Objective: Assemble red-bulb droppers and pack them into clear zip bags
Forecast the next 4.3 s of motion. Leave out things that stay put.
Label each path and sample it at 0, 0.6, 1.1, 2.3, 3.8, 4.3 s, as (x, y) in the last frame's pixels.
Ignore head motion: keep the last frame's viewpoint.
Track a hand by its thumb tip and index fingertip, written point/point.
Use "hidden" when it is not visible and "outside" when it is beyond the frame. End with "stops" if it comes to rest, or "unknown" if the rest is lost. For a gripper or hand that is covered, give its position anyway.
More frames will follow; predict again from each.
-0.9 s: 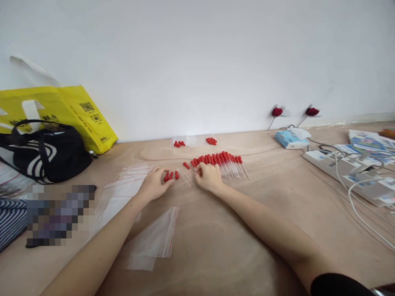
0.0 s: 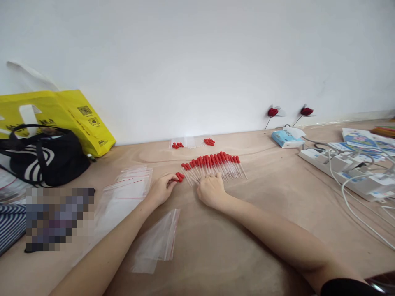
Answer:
red rubber bulb: (178, 176) (178, 177) (194, 194) (195, 197) (189, 166) hidden
clear dropper tube: (196, 183) (215, 188) (209, 194) (207, 197) (194, 174) hidden
red rubber bulb: hidden hidden (169, 178) (169, 178) (158, 169) (160, 167)
left hand: (177, 182)/(179, 183) (174, 181)/(181, 175) (193, 196)/(197, 194) (198, 197)/(200, 197) (155, 171)/(158, 166) (160, 169)/(163, 165)
right hand: (201, 186)/(204, 186) (224, 191)/(216, 189) (219, 198)/(213, 198) (222, 200)/(207, 198) (194, 171)/(194, 170) (186, 177)/(190, 178)

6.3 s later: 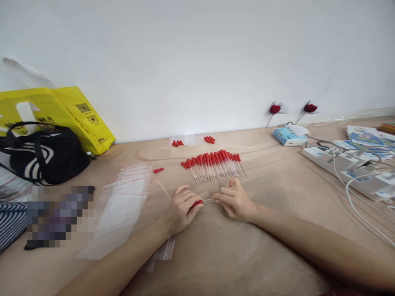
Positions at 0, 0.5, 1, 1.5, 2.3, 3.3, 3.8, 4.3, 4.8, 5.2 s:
red rubber bulb: (197, 203) (198, 203) (200, 169) (191, 165) hidden hidden hidden hidden hidden hidden
clear dropper tube: (209, 200) (208, 201) (208, 178) hidden hidden hidden hidden hidden hidden hidden
red rubber bulb: (159, 170) (159, 170) (159, 168) (159, 167) (170, 169) (192, 192) (194, 198) (195, 201) stops
clear dropper tube: (164, 190) (164, 190) (164, 190) (164, 190) (179, 181) (206, 190) (204, 199) stops
left hand: (200, 203)/(202, 204) (202, 203)/(202, 205) (172, 172)/(173, 168) (160, 167)/(160, 168) (173, 170)/(175, 168) (195, 197)/(197, 194) (197, 200)/(198, 202) (197, 202)/(200, 205) stops
right hand: (219, 200)/(213, 201) (215, 200)/(213, 202) (210, 181)/(209, 183) (193, 169)/(194, 170) (192, 185)/(187, 182) (217, 194)/(212, 194) (214, 200)/(209, 202) (218, 197)/(211, 199) (213, 200)/(210, 203) (210, 199)/(210, 204)

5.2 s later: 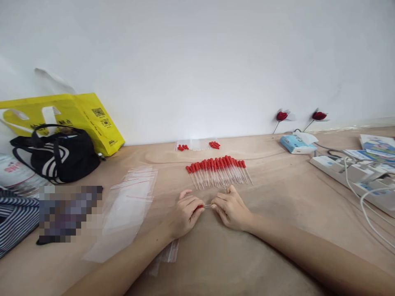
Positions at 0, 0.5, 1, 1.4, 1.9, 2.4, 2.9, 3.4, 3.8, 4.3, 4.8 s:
red rubber bulb: (200, 207) (199, 201) (208, 199) (208, 197) (217, 189) (239, 176) (238, 184) (226, 195) (213, 213) (218, 200) (218, 205)
clear dropper tube: (208, 206) (208, 200) (218, 198) hidden hidden hidden (223, 198) (213, 204) (201, 216) (204, 205) (205, 209)
clear zip bag: (170, 251) (170, 251) (163, 239) (166, 236) (182, 220) (183, 216) (195, 220) (197, 217) (202, 215) (194, 208) (204, 214)
left hand: (202, 208)/(204, 211) (201, 202)/(202, 204) (172, 242)/(182, 209) (181, 229)/(181, 211) (192, 198)/(186, 197) (192, 224)/(197, 200) (194, 220)/(199, 201) (197, 220)/(200, 199) (207, 221)/(209, 197) (191, 206)/(191, 192) (209, 222)/(211, 199)
right hand: (214, 205)/(214, 210) (214, 201)/(209, 203) (222, 200)/(218, 199) (214, 198)/(210, 195) (226, 191)/(219, 188) (237, 184)/(238, 167) (232, 187)/(238, 179) (225, 194)/(226, 191) (215, 216)/(218, 211) (216, 205)/(218, 201) (219, 207)/(222, 203)

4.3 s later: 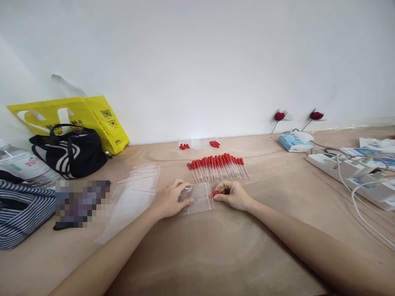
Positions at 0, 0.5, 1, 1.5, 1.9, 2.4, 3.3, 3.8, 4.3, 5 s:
red rubber bulb: (216, 193) (216, 197) (214, 201) stops
clear zip bag: (193, 199) (203, 203) (206, 205) stops
red-bulb dropper: hidden hidden (245, 170) (245, 168) (247, 162) (232, 180) (208, 201) stops
red-bulb dropper: hidden hidden hidden hidden hidden hidden (241, 169) (241, 168) (242, 175) (220, 188)
left hand: (191, 198)/(191, 186) (207, 212)/(210, 193) (202, 215)/(211, 199) (197, 215)/(204, 202) (196, 215)/(203, 201) (197, 214)/(204, 201) (198, 214)/(203, 198) (193, 214)/(202, 202) (194, 214)/(202, 201) (194, 214)/(200, 197)
right hand: (214, 199)/(217, 195) (217, 200)/(220, 197) (218, 199)/(217, 198) (242, 164)/(244, 163) (245, 159)/(247, 152) (233, 175)/(241, 170) (220, 196)/(216, 195) (238, 162)/(240, 163) (243, 165)/(245, 165) (224, 185)/(228, 183)

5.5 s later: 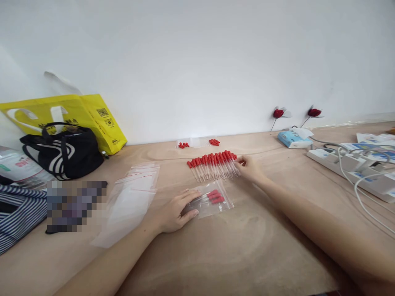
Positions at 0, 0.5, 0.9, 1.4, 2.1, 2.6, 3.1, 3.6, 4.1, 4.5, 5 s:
red-bulb dropper: (238, 164) (241, 163) (247, 162) (234, 177) (211, 190) (207, 193) (207, 193) (207, 193) hidden hidden hidden
red-bulb dropper: hidden hidden hidden (241, 161) (241, 161) (241, 161) (245, 158) (240, 183) (225, 200) (216, 206) (212, 211)
right hand: (234, 165)/(234, 166) (235, 160)/(236, 158) (246, 159)/(249, 156) (235, 173)/(243, 172) (215, 183)/(214, 185) (231, 168)/(229, 168) (239, 156)/(241, 152) (238, 179)/(244, 168) (233, 198)/(231, 195) (227, 205)/(225, 204) (225, 206)/(225, 205)

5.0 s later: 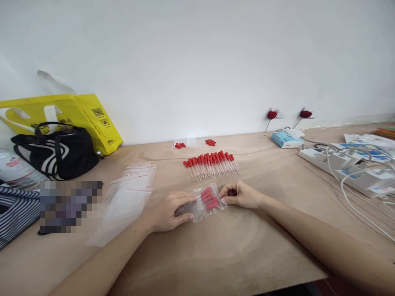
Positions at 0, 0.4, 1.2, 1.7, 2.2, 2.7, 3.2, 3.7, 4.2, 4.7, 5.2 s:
clear zip bag: (204, 203) (201, 210) (169, 173) stops
clear zip bag: hidden hidden hidden (160, 218) (192, 213) (194, 209) (195, 208) (197, 207) (204, 205) (206, 207) (207, 206)
red-bulb dropper: hidden hidden (236, 163) (235, 162) (234, 170) (232, 182) (220, 192) (213, 199) (208, 207) stops
left hand: (193, 216)/(199, 199) (195, 221)/(211, 212) (174, 170)/(173, 166) (163, 239)/(169, 213) (208, 225)/(209, 198) (209, 218)/(208, 191) (210, 216)/(209, 190) (200, 216)/(207, 202) (203, 217)/(211, 202) (198, 221)/(208, 201) (198, 221)/(204, 199)
right hand: (220, 204)/(220, 203) (219, 202)/(214, 204) (224, 196)/(220, 197) (231, 158)/(234, 157) unknown

